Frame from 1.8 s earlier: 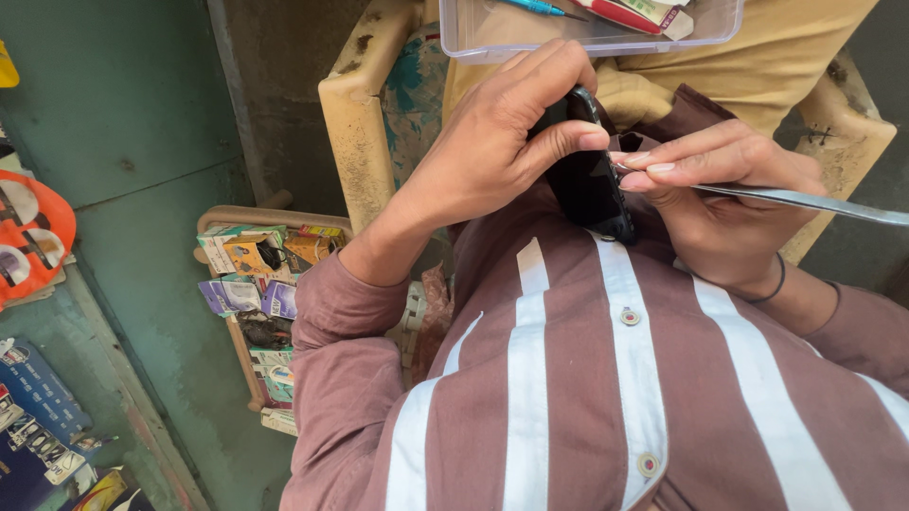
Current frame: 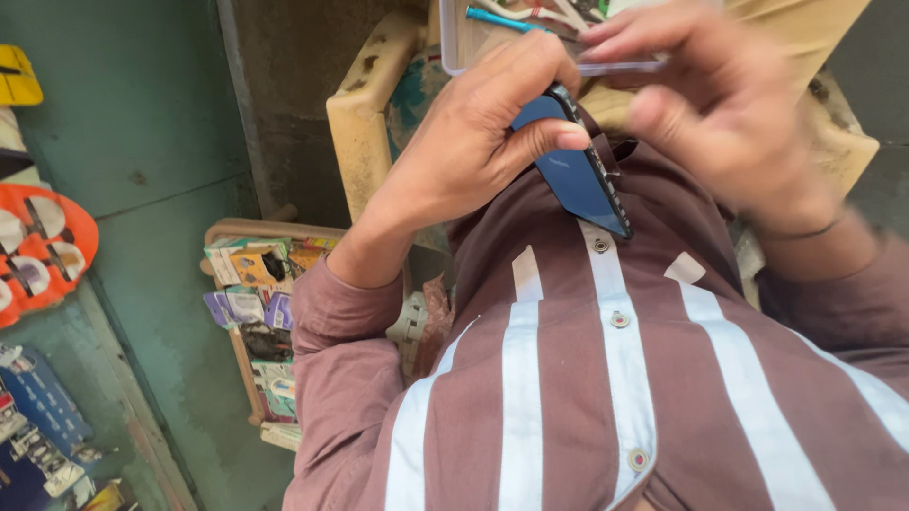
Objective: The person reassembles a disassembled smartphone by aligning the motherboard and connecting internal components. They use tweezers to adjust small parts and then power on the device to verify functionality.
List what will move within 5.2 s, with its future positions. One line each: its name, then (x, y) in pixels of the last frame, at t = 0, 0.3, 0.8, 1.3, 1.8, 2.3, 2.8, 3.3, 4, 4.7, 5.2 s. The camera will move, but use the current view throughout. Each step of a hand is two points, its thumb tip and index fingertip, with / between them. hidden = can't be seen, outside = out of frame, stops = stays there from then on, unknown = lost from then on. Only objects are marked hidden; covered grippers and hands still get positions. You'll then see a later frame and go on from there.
black Redmi smartphone: (574, 162) (588, 121) (622, 69) (658, 42) (671, 54) (676, 63) outside outside (615, 2) (598, 23) (602, 27)
left hand: (590, 139)/(555, 97) (610, 91)/(580, 31) outside outside outside outside (657, 427)/(669, 366) outside outside outside/(898, 498) outside/(903, 493)
right hand: (625, 113)/(619, 53) (629, 147)/(612, 73) (708, 50)/outside outside (811, 10)/(623, 3) (810, 29)/outside outside outside outside outside outside

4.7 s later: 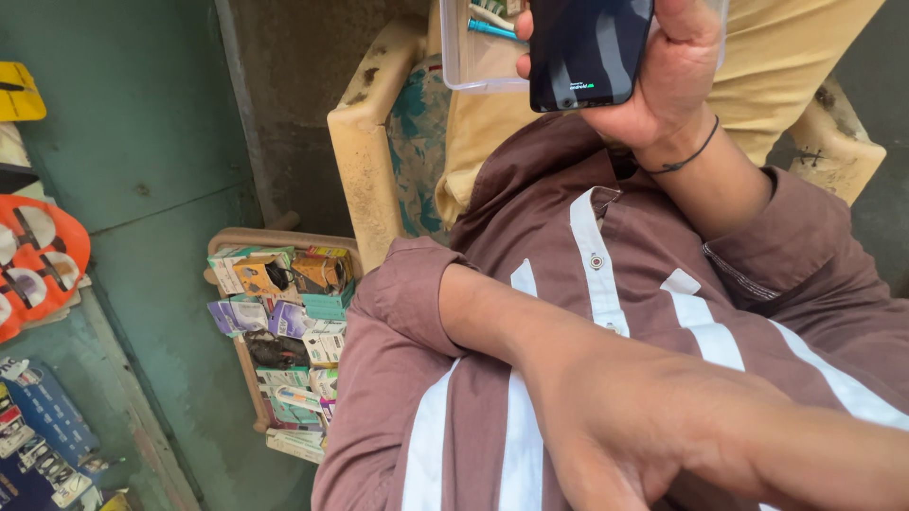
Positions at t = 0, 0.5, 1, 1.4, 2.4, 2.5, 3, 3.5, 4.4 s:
black Redmi smartphone: (589, 28) (593, 33) (588, 37) (616, 33) (611, 21) (611, 17) (612, 21) stops
left hand: outside/(882, 483) outside/(888, 479) outside/(832, 457) (617, 183)/(597, 163) outside outside outside outside outside
right hand: outside outside outside/(557, 0) outside/(582, 6) outside stops

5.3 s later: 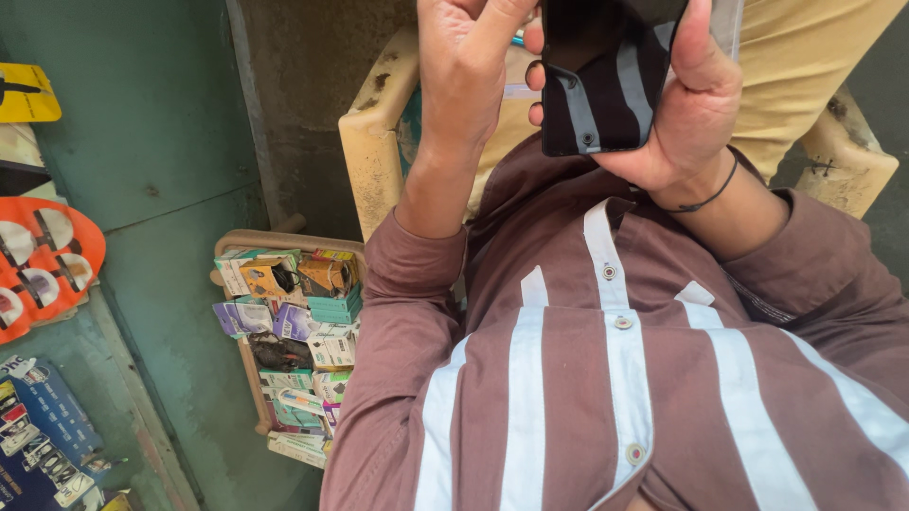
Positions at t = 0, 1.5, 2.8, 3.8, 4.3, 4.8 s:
black Redmi smartphone: (608, 50) (597, 57) (574, 62) (550, 146) (548, 179) (542, 173)
left hand: outside/(536, 8) outside/(554, 13) outside/(557, 21) (577, 95)/(547, 85) (563, 135)/(531, 134) (559, 130)/(530, 129)
right hand: outside/(582, 17) (693, 8)/(580, 31) (639, 40)/outside (584, 151)/(563, 94) unknown

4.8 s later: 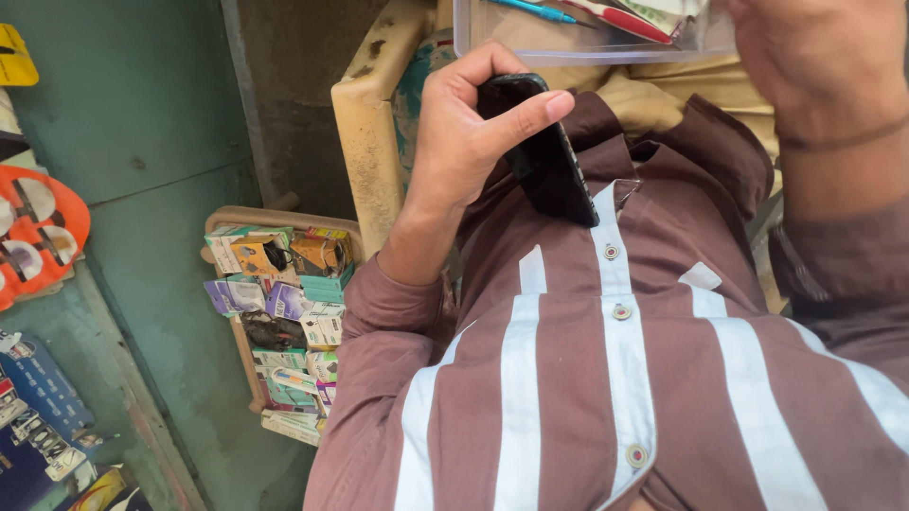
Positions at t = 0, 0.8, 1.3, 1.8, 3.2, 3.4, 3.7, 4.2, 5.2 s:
right hand: outside (641, 142)/(679, 127) (638, 138)/(668, 130) (637, 140)/(668, 132) (637, 141)/(669, 133) (637, 141)/(665, 134) (642, 141)/(671, 133) (639, 123)/(681, 109) (639, 120)/(677, 112)

